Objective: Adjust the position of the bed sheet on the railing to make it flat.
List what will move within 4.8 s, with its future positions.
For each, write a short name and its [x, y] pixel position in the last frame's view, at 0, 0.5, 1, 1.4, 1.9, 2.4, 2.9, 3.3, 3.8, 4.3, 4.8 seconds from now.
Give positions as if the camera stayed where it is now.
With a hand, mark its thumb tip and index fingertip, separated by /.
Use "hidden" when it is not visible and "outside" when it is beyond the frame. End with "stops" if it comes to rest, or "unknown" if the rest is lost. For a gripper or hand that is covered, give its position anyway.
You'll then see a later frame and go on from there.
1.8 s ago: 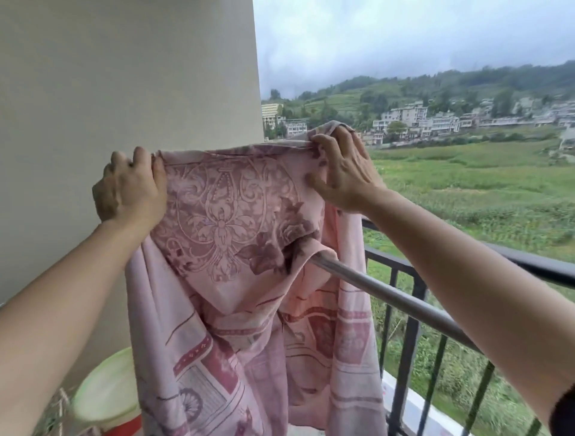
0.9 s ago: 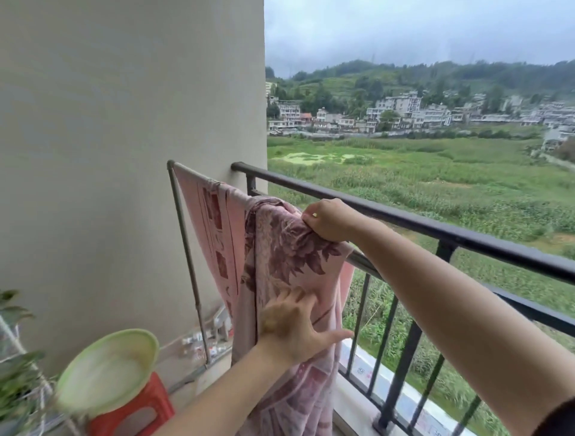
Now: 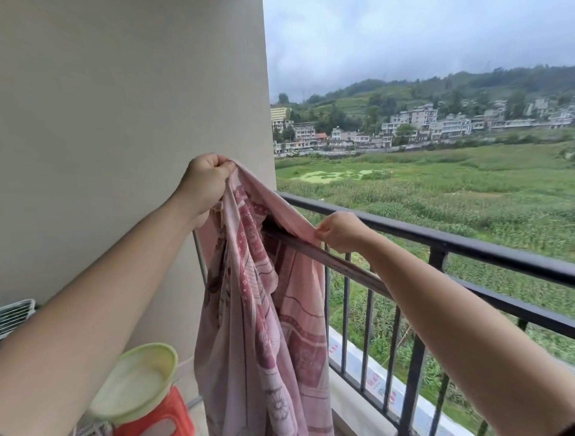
pink patterned bed sheet: [261, 297] [275, 287] [278, 284] [291, 299] [277, 291] [263, 292] [248, 267] [234, 278] [240, 268] [245, 243] [239, 250]
left hand: [232, 164]/[237, 170] [200, 195]/[197, 196] [334, 339]/[309, 311] [232, 252]/[235, 250] [219, 142]/[226, 150] [201, 174]/[207, 177] [158, 194]/[161, 198] [179, 220]/[181, 220] [238, 216]/[239, 220] [194, 190]/[199, 196] [218, 193]/[215, 202]
right hand: [319, 232]/[317, 241] [303, 149]/[310, 143] [289, 161]/[297, 160] [322, 183]/[329, 181] [270, 226]/[283, 241] [322, 227]/[329, 232] [268, 190]/[262, 185] [281, 229]/[293, 241] [268, 255]/[281, 250] [273, 172]/[267, 167] [250, 195]/[252, 192]

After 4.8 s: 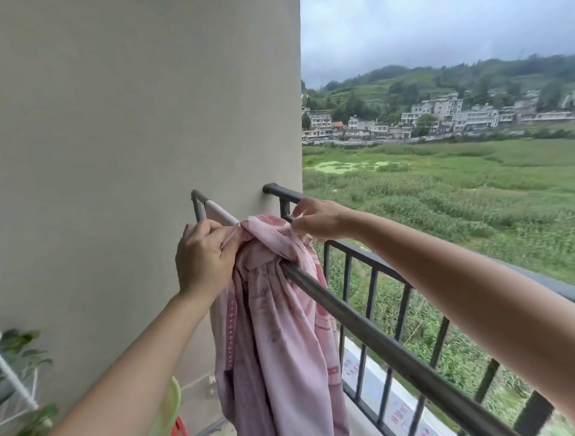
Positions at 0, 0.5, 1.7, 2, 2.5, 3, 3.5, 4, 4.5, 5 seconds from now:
pink patterned bed sheet: [274, 324] [272, 309] outside outside outside outside hidden hidden hidden hidden
left hand: [241, 228]/[235, 238] [239, 145]/[224, 177] [343, 326]/[311, 377] outside outside unknown
right hand: [292, 226]/[292, 218] [339, 190]/[353, 215] outside outside outside unknown

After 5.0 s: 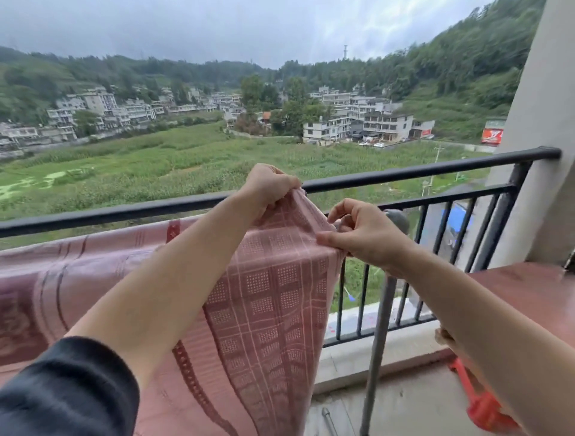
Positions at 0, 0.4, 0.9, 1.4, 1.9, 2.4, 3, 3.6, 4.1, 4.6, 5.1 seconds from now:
pink patterned bed sheet: [198, 324] [264, 341] [257, 363] [244, 372] [246, 360] [235, 365] [239, 352] [180, 386] outside outside outside
left hand: [299, 183]/[293, 192] [379, 187]/[358, 198] [354, 216]/[350, 222] [326, 205]/[326, 215] [332, 204]/[326, 212] [290, 201]/[277, 210] [292, 193]/[284, 213] [211, 219]/[185, 241] outside outside outside
right hand: [315, 242]/[325, 227] [386, 221]/[400, 209] [380, 244]/[376, 242] [341, 371]/[335, 364] [355, 307]/[356, 330] [388, 197]/[384, 223] [391, 207]/[415, 204] [308, 217]/[329, 239] [129, 264]/[162, 242] outside outside

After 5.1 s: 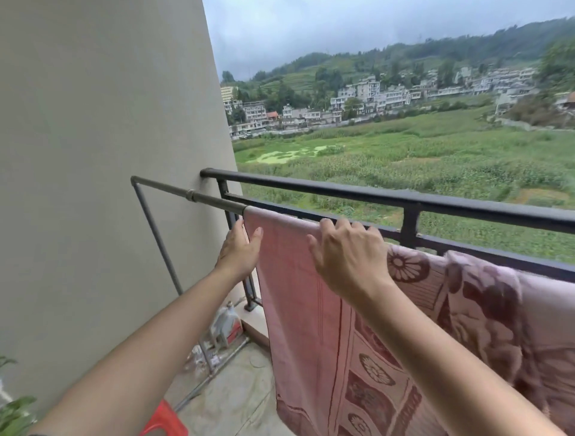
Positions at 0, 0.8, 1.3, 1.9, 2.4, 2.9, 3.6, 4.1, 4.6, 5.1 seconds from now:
pink patterned bed sheet: [413, 333] [244, 308] [226, 314] [208, 325] [237, 335] [203, 335] [212, 308] [238, 315] [265, 325] [274, 325]
left hand: [260, 228]/[244, 221] [230, 169]/[226, 179] [220, 178]/[221, 183] [237, 170]/[245, 172] [250, 185]/[253, 185] [233, 180]/[244, 179] [191, 185]/[197, 184] [249, 208]/[262, 210] [257, 201]/[262, 203] [210, 183]/[211, 181]
right hand: [309, 236]/[328, 237] [255, 204]/[273, 189] [249, 253]/[257, 259] [231, 217]/[241, 212] [270, 255]/[278, 250] [191, 253]/[217, 248] [225, 209]/[245, 203] [308, 234]/[329, 236] [345, 233]/[360, 242] [452, 260]/[473, 278]

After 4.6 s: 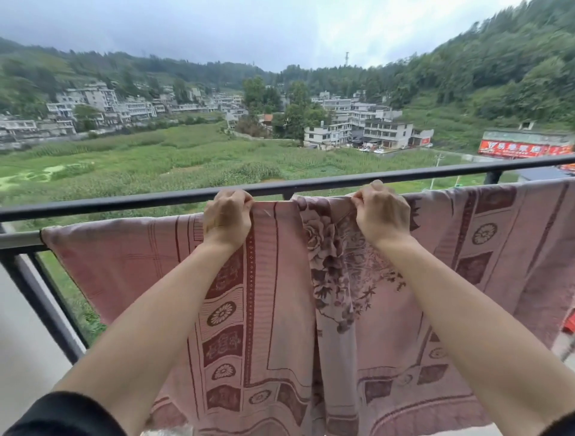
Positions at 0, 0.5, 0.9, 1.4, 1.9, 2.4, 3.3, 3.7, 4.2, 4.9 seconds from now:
pink patterned bed sheet: [319, 301] [326, 295] [332, 295] [335, 293] [313, 297] [260, 305] [107, 325] [80, 300] outside [21, 312]
left hand: [245, 201]/[246, 203] [138, 202]/[131, 201] [296, 208]/[296, 201] [167, 193]/[164, 185] [30, 199]/[21, 216] [101, 220]/[94, 224] outside outside outside outside
right hand: [358, 196]/[364, 199] [413, 190]/[416, 197] [412, 185]/[416, 192] [440, 176]/[440, 170] [342, 183]/[343, 187] [204, 206]/[209, 204] outside outside outside outside

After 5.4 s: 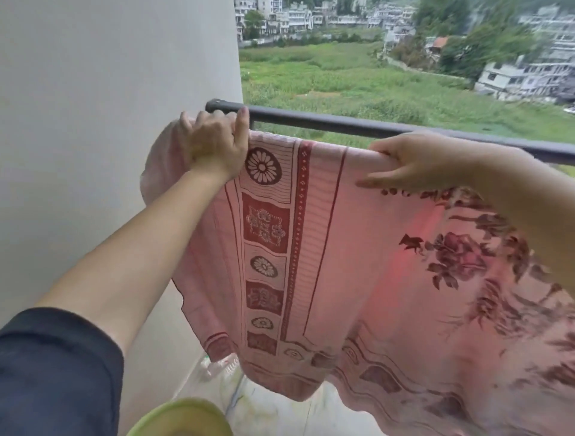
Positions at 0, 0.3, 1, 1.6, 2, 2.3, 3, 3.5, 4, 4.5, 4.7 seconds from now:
pink patterned bed sheet: [386, 274] [459, 315] outside outside outside outside outside hidden hidden hidden hidden
left hand: [240, 112]/[233, 141] [357, 135]/[331, 160] outside outside outside unknown
right hand: [356, 179]/[374, 179] [450, 198]/[473, 181] outside unknown

